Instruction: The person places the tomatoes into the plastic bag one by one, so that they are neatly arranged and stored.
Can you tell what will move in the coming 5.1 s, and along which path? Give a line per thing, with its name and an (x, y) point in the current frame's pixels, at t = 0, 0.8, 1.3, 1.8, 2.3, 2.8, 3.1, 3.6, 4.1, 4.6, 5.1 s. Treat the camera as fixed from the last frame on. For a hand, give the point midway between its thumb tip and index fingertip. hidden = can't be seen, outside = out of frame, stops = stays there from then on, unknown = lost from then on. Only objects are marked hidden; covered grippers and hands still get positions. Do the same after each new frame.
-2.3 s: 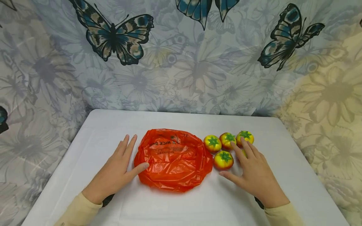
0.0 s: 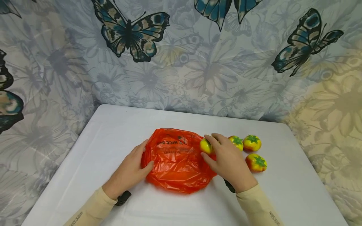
yellow-red tomato: (208, 146) (168, 143) (165, 143) stops
yellow-red tomato: (256, 163) (256, 163) (256, 163) (256, 163) (256, 163) (256, 163) (256, 163) (255, 162) (254, 162) (254, 161) (238, 146)
right hand: (209, 147) (169, 143) (166, 143) (166, 145) (171, 143) (218, 147) (246, 154) (257, 162) (257, 162) (257, 159) (239, 147)

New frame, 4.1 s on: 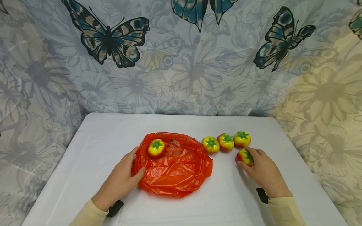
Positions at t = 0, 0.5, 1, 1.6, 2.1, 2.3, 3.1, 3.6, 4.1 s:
yellow-red tomato: (245, 158) (245, 156) (227, 143) (193, 139) (177, 144) (175, 146) (173, 148) (175, 149) (176, 149)
right hand: (248, 157) (247, 154) (229, 144) (194, 139) (177, 144) (176, 146) (174, 148) (175, 149) (192, 139)

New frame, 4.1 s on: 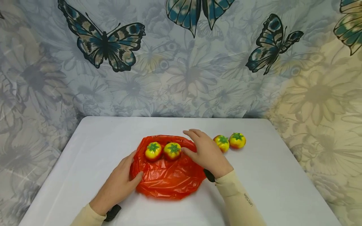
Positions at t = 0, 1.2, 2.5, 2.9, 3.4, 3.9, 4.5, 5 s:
yellow-red tomato: (238, 141) (237, 141) (213, 139) (190, 149) (162, 163) (154, 170) stops
right hand: (188, 141) (237, 140) (215, 139) (190, 150) (162, 165) (154, 175) stops

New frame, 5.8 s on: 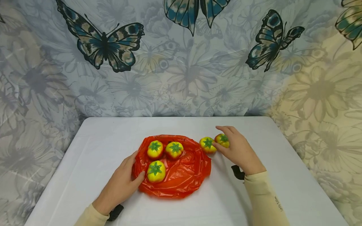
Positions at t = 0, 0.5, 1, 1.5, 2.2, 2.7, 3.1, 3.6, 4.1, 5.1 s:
yellow-red tomato: (222, 141) (223, 141) (223, 142) (222, 142) (226, 136) (210, 140) (194, 150) (178, 165) (175, 170) (175, 176)
right hand: (220, 136) (225, 139) (225, 141) (224, 141) (228, 136) (212, 141) (194, 151) (178, 167) (175, 174) (175, 179)

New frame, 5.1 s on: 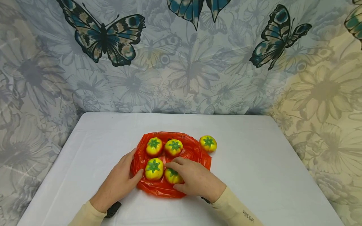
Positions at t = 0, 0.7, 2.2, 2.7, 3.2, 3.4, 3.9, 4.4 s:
yellow-red tomato: (208, 144) (208, 144) (210, 141) (206, 140) (198, 144) (194, 146) (189, 152) (187, 156)
right hand: (174, 178) (198, 146) (212, 141) (208, 140) (199, 145) (195, 148) (189, 154) (188, 157)

